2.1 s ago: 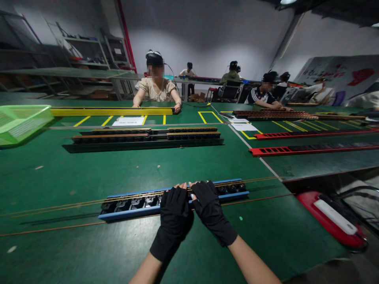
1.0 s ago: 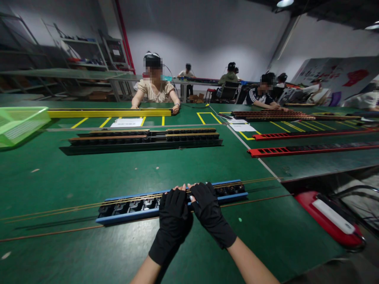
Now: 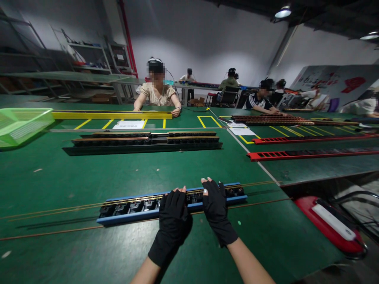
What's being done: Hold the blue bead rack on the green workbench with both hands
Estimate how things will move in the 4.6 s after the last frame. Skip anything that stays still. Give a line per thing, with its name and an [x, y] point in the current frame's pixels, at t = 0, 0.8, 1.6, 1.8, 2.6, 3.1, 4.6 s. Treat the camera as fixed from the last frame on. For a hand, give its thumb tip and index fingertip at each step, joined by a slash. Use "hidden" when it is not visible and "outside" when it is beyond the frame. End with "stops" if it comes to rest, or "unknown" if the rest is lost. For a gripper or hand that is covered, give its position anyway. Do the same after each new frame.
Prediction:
right hand: [207, 192]/[202, 181] [219, 186]/[215, 180] [233, 184]/[229, 180] [233, 184]/[230, 179] [233, 184]/[230, 179] [224, 185]/[220, 181] [210, 192]/[205, 182]

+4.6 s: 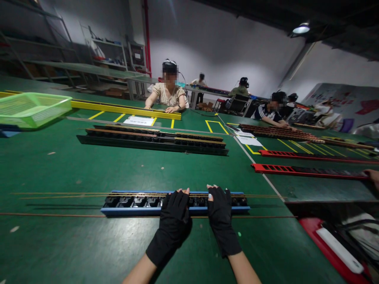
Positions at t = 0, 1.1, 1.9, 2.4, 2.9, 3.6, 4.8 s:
left hand: [184, 206]/[190, 191] [184, 208]/[190, 191] [185, 209]/[189, 192] [172, 202]/[175, 188] [162, 197]/[161, 182] [132, 191]/[135, 182] [114, 193]/[120, 183]
right hand: [213, 197]/[209, 187] [193, 202]/[193, 187] [195, 202]/[193, 189] [195, 202]/[194, 188] [195, 202]/[193, 189] [185, 210]/[194, 190] [185, 211]/[194, 190]

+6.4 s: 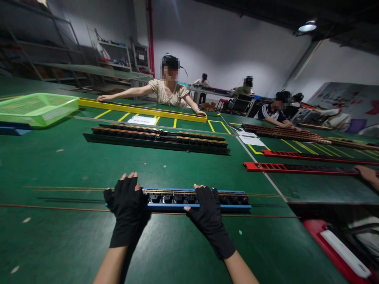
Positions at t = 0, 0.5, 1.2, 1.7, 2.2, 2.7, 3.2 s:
left hand: [136, 186]/[138, 176] [141, 186]/[143, 178] [141, 185]/[142, 179] [141, 185]/[143, 179] [141, 186]/[142, 179] [142, 186]/[143, 179] [142, 186]/[144, 184]

